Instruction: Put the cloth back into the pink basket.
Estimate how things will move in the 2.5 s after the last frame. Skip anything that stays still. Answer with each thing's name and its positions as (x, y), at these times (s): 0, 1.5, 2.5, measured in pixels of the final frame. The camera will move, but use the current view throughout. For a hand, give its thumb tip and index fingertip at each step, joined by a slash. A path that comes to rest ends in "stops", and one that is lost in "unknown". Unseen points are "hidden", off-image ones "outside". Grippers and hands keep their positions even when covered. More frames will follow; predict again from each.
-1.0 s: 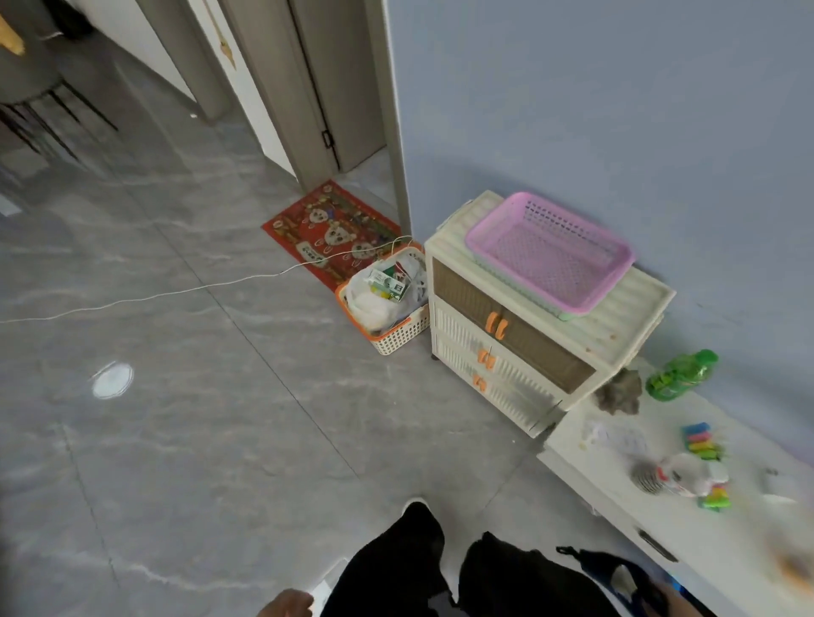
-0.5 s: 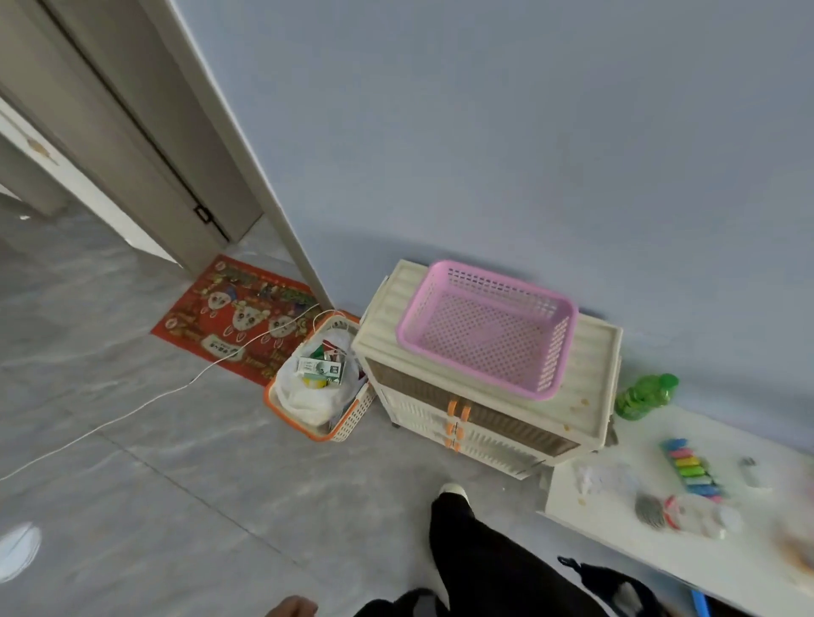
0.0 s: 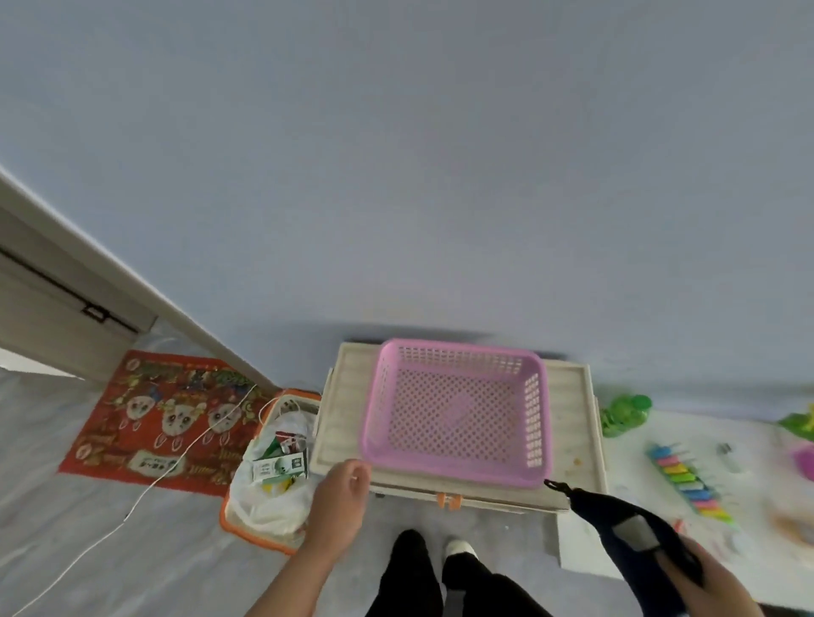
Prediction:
dark blue cloth with grey edge: (642, 547) (461, 412) (456, 420)
left hand: (364, 469)/(370, 470) (368, 423)/(382, 383) (366, 417)/(380, 376)
right hand: (640, 548)/(646, 520) (437, 432)/(435, 397) (437, 445)/(430, 432)

